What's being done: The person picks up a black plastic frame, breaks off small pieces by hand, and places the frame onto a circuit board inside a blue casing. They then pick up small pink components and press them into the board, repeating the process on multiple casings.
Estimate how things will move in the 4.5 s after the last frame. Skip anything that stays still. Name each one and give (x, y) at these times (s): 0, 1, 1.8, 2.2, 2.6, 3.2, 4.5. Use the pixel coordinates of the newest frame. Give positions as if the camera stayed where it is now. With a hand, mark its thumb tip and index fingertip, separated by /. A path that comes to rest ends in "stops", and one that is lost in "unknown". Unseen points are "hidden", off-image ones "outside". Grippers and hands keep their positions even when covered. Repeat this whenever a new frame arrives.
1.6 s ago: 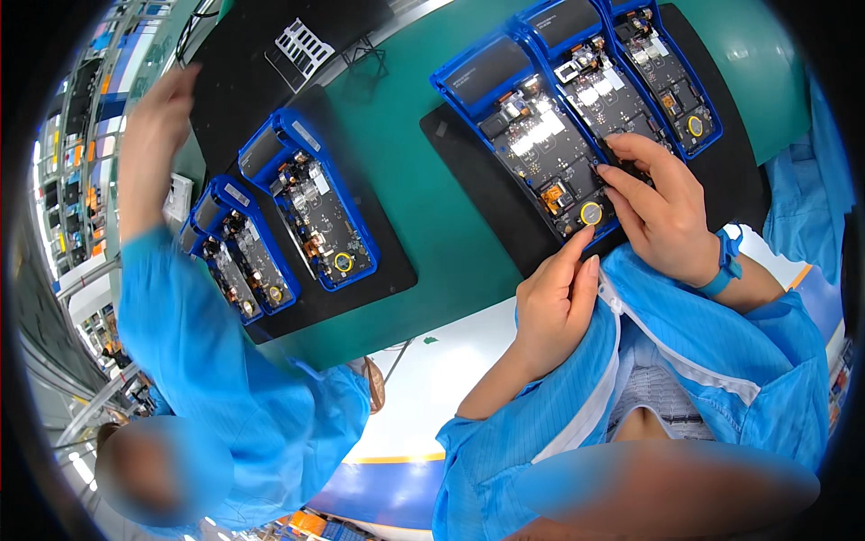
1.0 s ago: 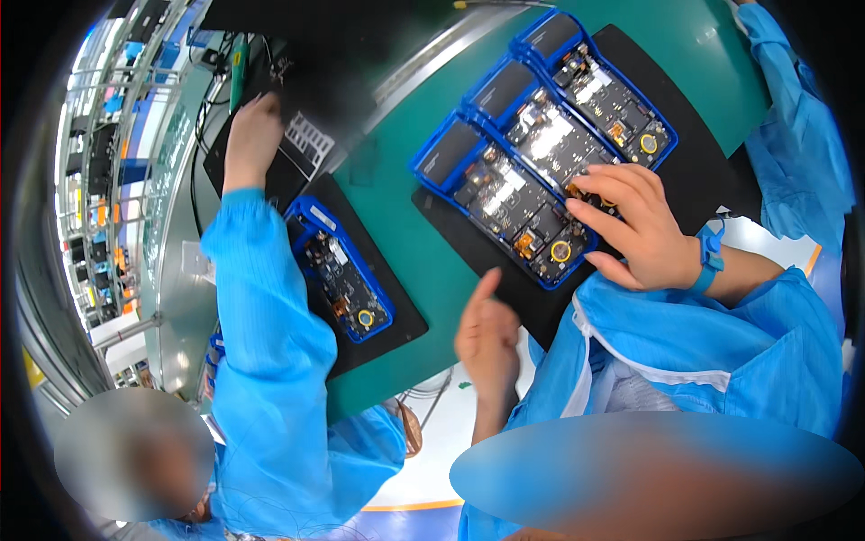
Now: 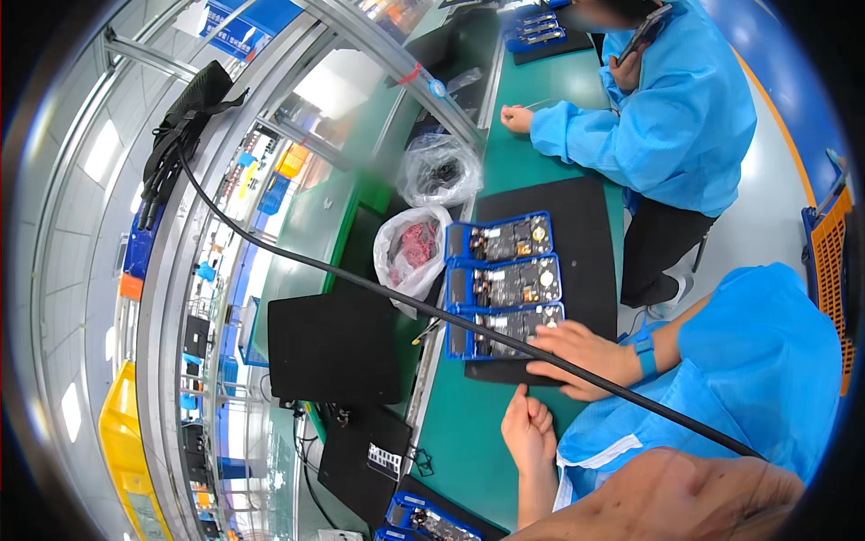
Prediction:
black work mat: (541, 281) (532, 256) (540, 236) (540, 236) (540, 236) (540, 236) hidden
blue casing with circuit board: (503, 333) (493, 296) (483, 280) stops
blue casing with circuit board: (503, 284) (501, 247) (496, 194) hidden hidden hidden hidden
blue casing with circuit board: (500, 239) (500, 212) (495, 165) hidden hidden hidden hidden
black work mat: (439, 521) (439, 521) (439, 521) (439, 521) outside (518, 449) (531, 411)
blue casing with circuit board: (432, 521) (432, 521) (432, 521) (432, 521) (431, 525) (514, 408) (528, 356)
blue casing with circuit board: outside outside outside outside outside (495, 479) (510, 431)
blue casing with circuit board: outside outside outside outside outside (477, 522) (496, 476)
left hand: (517, 396)/(527, 384) (514, 376)/(520, 357) (499, 524)/(495, 509) outside outside/(508, 539) outside (433, 454)/(424, 468)
right hand: (566, 391)/(535, 372) (562, 339)/(540, 305) (521, 418)/(482, 407) (462, 503)/(462, 494) (463, 514)/(463, 505) (558, 363)/(535, 367) (426, 423)/(412, 429)

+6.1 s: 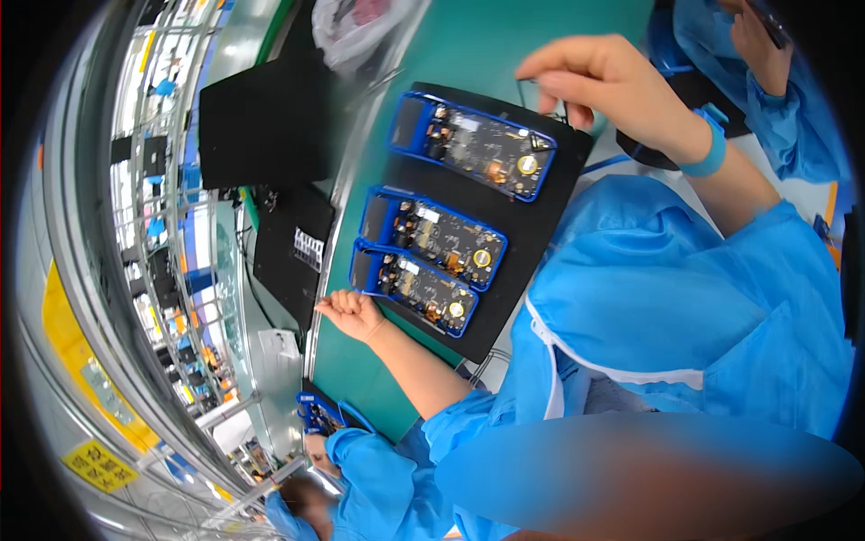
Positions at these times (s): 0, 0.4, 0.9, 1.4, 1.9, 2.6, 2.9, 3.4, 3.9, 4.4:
small black plastic frame: (541, 99) (503, 142) (508, 127) (519, 125) (488, 161) (488, 161) (487, 162) (485, 163) (483, 160) hidden
left hand: (313, 308)/(324, 303) (314, 319)/(324, 315) (316, 316)/(326, 313) (318, 316)/(327, 313) (318, 316)/(327, 314) (317, 316)/(328, 312) (317, 316)/(328, 312) (318, 314)/(328, 311) (318, 311)/(328, 308) (317, 326)/(328, 326)
right hand: (544, 81)/(518, 76) (515, 112)/(521, 123) (529, 123)/(509, 111) (540, 141)/(513, 117) (526, 165)/(501, 140) (525, 156)/(499, 136) (522, 154)/(496, 137) (519, 153)/(493, 138) (535, 172)/(501, 157) (535, 217)/(498, 178)

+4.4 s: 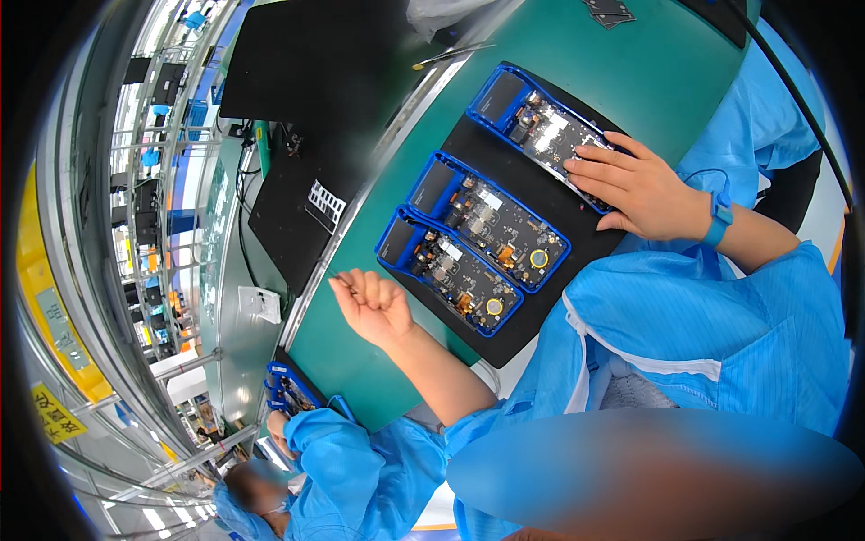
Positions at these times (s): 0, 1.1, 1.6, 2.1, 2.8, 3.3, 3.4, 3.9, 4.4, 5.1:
small black plastic frame: (333, 275) (521, 238) stops
bunch of small pink components: hidden hidden hidden (425, 323) (468, 327) (499, 318) (516, 316) hidden hidden (541, 315)
left hand: (329, 283)/(344, 286) (371, 289)/(381, 279) (401, 328)/(395, 307) (411, 329)/(405, 301) (447, 336)/(453, 296) (478, 319)/(492, 274) (494, 318)/(505, 274) (529, 313)/(531, 278) stops
right hand: (603, 229)/(580, 179) (565, 222)/(544, 226) (557, 235)/(535, 237) (553, 260)/(536, 252) (542, 258)/(517, 254) (508, 314)/(496, 307) (520, 316)/(510, 308) (549, 305)/(538, 296) (515, 242)/(511, 235) (526, 242)/(513, 236)

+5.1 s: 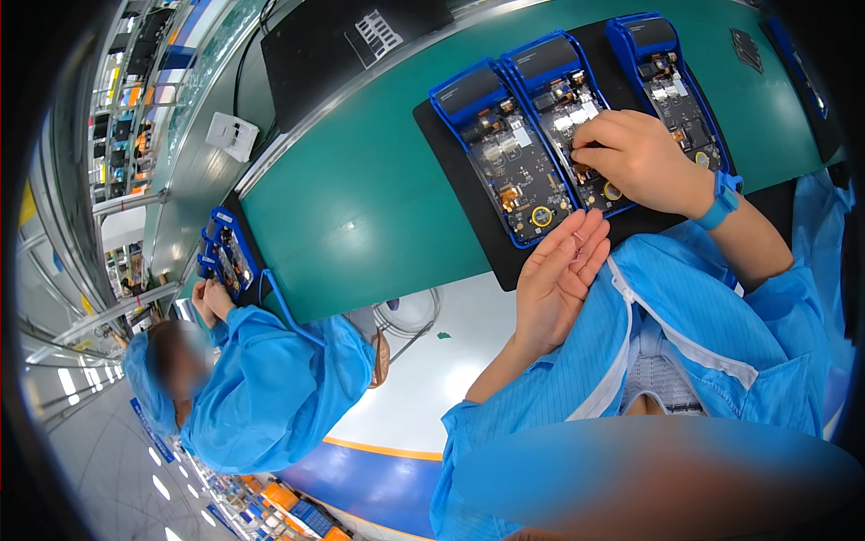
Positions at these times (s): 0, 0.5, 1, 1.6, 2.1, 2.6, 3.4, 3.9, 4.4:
bunch of small pink components: (577, 253) (577, 248) (571, 250) (588, 252) (584, 259) (587, 256) (593, 251) (630, 256) (644, 239)
right hand: (599, 170)/(589, 157) (604, 171)/(586, 154) (608, 172)/(590, 153) (613, 227)/(613, 216) (610, 187)/(602, 175) (609, 187)/(604, 177) (614, 237)/(613, 217) (640, 245)/(641, 233) (663, 232)/(666, 219)

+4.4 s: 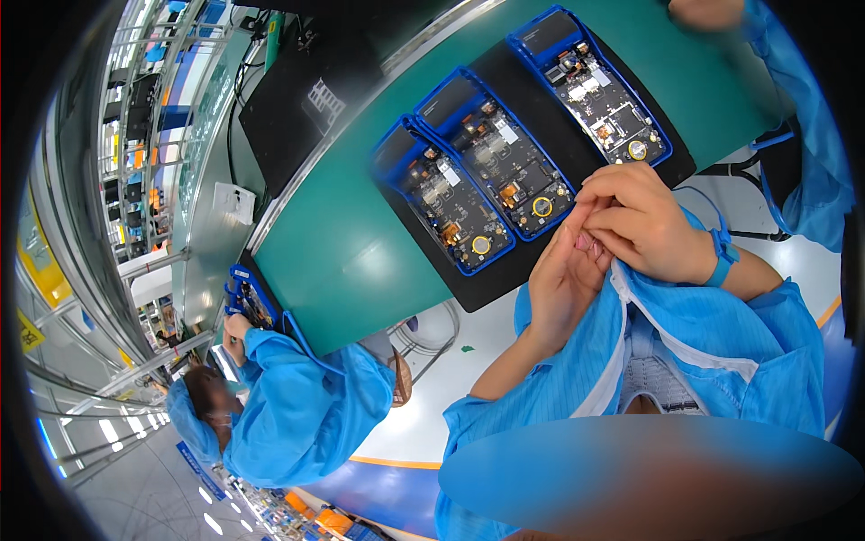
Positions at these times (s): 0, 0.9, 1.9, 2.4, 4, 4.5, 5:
left hand: (562, 222)/(593, 190) (590, 233)/(577, 189) (580, 230)/(594, 208) (579, 231)/(593, 209) unknown
right hand: (602, 236)/(600, 224) (636, 129)/(637, 123) (610, 131)/(611, 126) (603, 129)/(606, 124) (611, 131)/(607, 121) (613, 130)/(610, 122) (621, 130)/(606, 117)

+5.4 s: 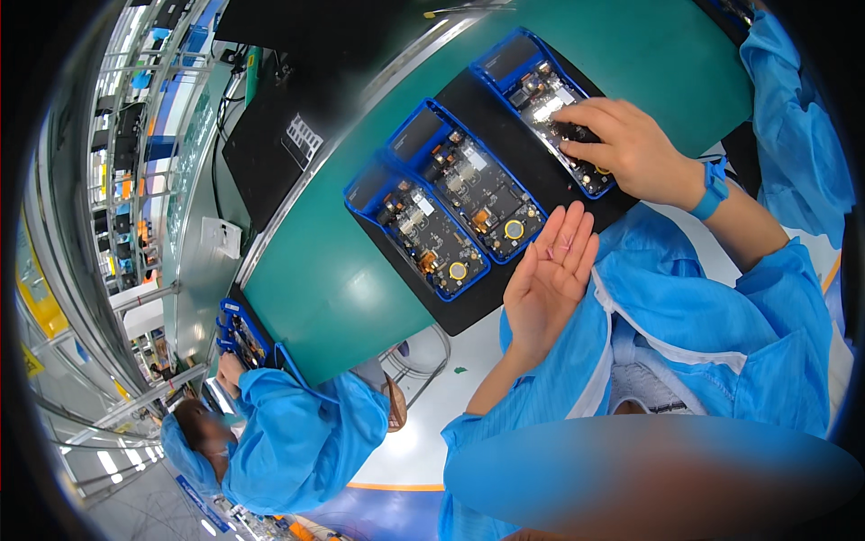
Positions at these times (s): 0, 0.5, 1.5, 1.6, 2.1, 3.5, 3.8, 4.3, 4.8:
right hand: (598, 152)/(570, 142) (589, 232)/(579, 217) (601, 155)/(596, 145) (598, 155)/(595, 145) (596, 158)/(595, 148) (603, 232)/(593, 223) (611, 214)/(613, 207) (618, 129)/(622, 125) (614, 128)/(622, 131)

